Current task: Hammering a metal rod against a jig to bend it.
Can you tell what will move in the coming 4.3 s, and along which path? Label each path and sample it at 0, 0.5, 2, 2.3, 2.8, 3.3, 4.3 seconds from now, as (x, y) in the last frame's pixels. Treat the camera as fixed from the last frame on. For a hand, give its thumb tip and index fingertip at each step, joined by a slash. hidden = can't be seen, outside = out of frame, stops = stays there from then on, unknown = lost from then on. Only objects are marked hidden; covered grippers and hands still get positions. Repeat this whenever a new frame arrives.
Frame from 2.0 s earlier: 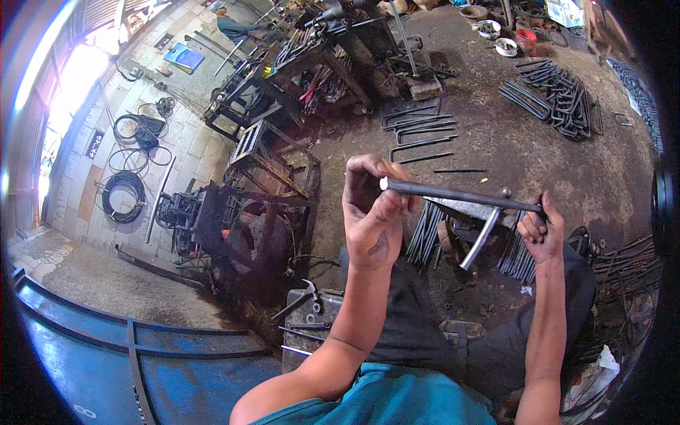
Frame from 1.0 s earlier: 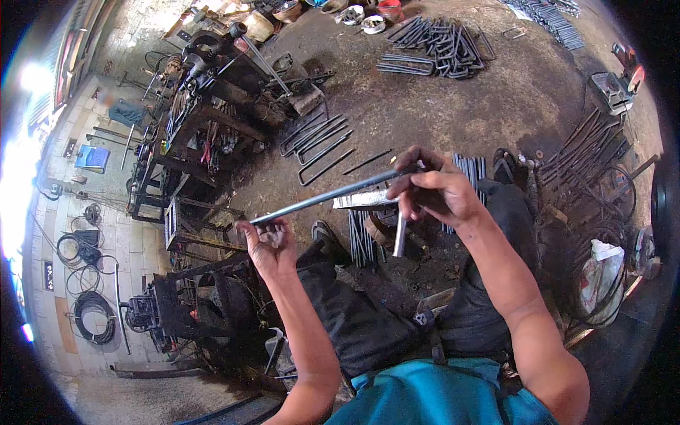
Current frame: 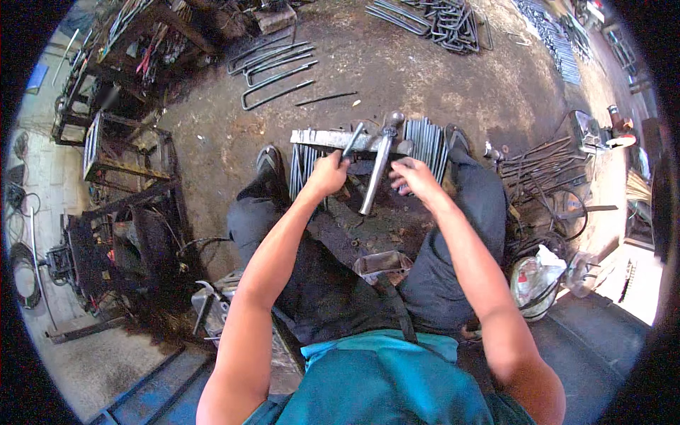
straight dark steel rod: (338, 163) (328, 175) (333, 180) (333, 167) (340, 168) (332, 173) (338, 174)
ball-peen hammer with steel handle: (381, 163) (385, 159) (406, 175) (395, 169) (399, 178) (415, 95) (419, 9)
left hand: (344, 162)/(338, 160) (339, 170)/(330, 168) (349, 173)/(342, 173) (342, 160)/(338, 160) (354, 160)/(346, 168) (349, 168)/(340, 172) (353, 168)/(348, 167)
right hand: (393, 164)/(393, 170) (377, 156)/(381, 161) (404, 164)/(402, 172) (389, 167)/(394, 166) (394, 165)/(401, 172) (426, 127)/(440, 110) (384, 41)/(399, 41)

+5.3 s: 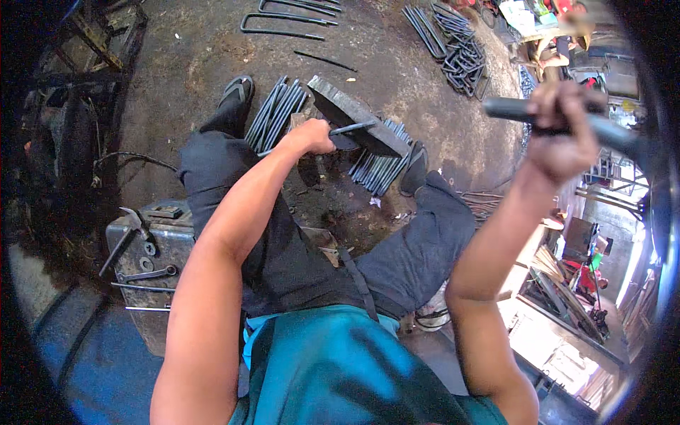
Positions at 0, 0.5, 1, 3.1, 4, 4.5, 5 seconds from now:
ball-peen hammer with steel handle: (590, 124) (437, 134) (612, 140) (407, 151) (533, 124) (547, 138) (561, 147)
left hand: (328, 148)/(319, 140) (329, 143)/(323, 136) (322, 144)/(320, 139) (321, 146)/(318, 141) (305, 149)/(299, 144) (349, 136)/(334, 130) (338, 131)/(326, 134)
right hand: (554, 94)/(546, 87) (421, 142)/(428, 132) (566, 115)/(557, 102) (403, 149)/(404, 150) (468, 105)/(454, 93) (523, 142)/(526, 136) (508, 127)/(503, 121)

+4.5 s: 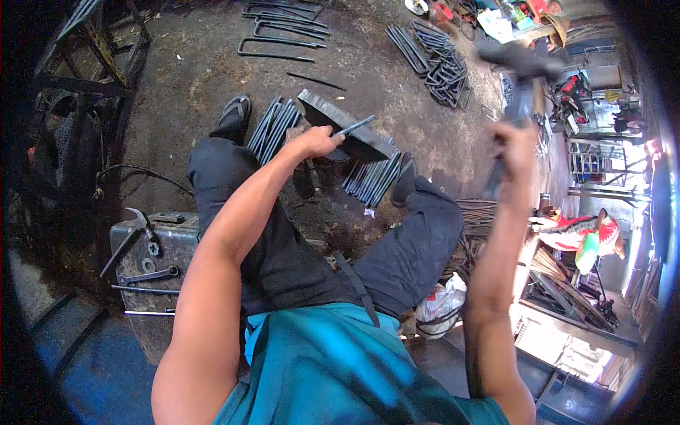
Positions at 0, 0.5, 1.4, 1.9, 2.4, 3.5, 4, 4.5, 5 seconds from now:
straight dark steel rod: (324, 141) (314, 147) (312, 152) (303, 149) (314, 146) (320, 151) (311, 132) (319, 150) (314, 147)
ball-peen hammer with steel handle: (515, 117) (524, 115) (446, 135) (418, 144) hidden (563, 79) (403, 136) (518, 104) (416, 135)
left hand: (341, 144)/(327, 140) (330, 140)/(320, 145) (327, 145)/(312, 151) (315, 151)/(303, 153) (329, 140)/(318, 145) (334, 140)/(316, 156) (334, 125)/(317, 136) (336, 141)/(319, 151) (334, 146)/(317, 153)
right hand: (494, 124)/(497, 119) (474, 108)/(470, 104) unknown

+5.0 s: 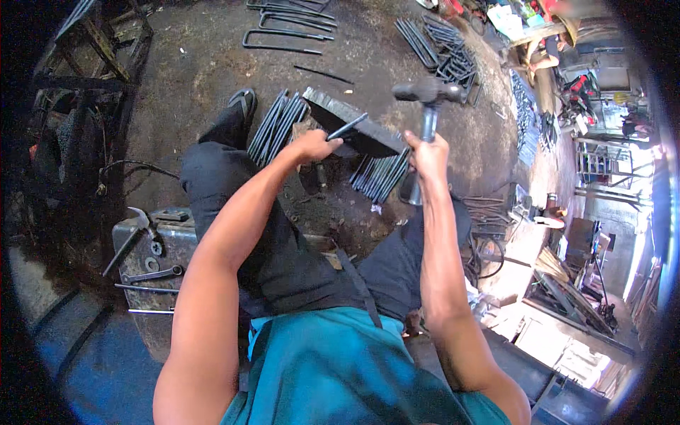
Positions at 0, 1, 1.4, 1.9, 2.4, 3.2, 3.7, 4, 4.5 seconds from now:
ball-peen hammer with steel handle: (427, 133) (442, 110) (451, 105) (424, 135) (399, 159) (392, 171) (386, 168) (398, 163) (398, 164)
right hand: (408, 132)/(415, 139) (417, 125)/(429, 122) (420, 106)/(430, 113) (409, 138)/(416, 143) (389, 162)/(396, 162) (389, 164)/(384, 174) (373, 163)/(379, 167) (386, 160)/(393, 163) (385, 153)/(388, 160)

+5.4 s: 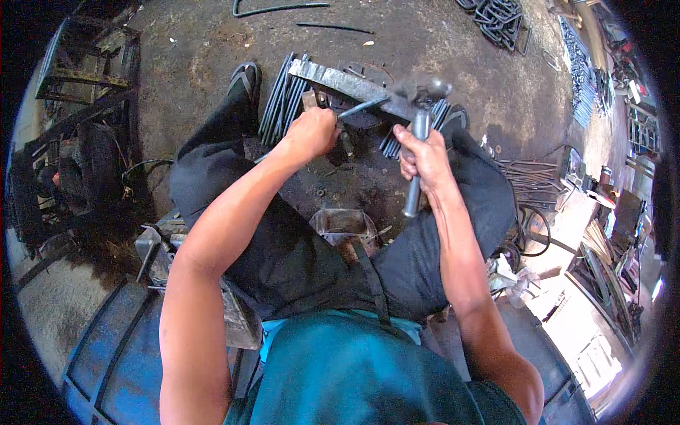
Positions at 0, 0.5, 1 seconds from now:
ball-peen hammer with steel handle: (419, 143) (416, 143) (415, 127)
left hand: (337, 132)/(322, 129) (348, 134)/(327, 134) (356, 122)/(332, 142)

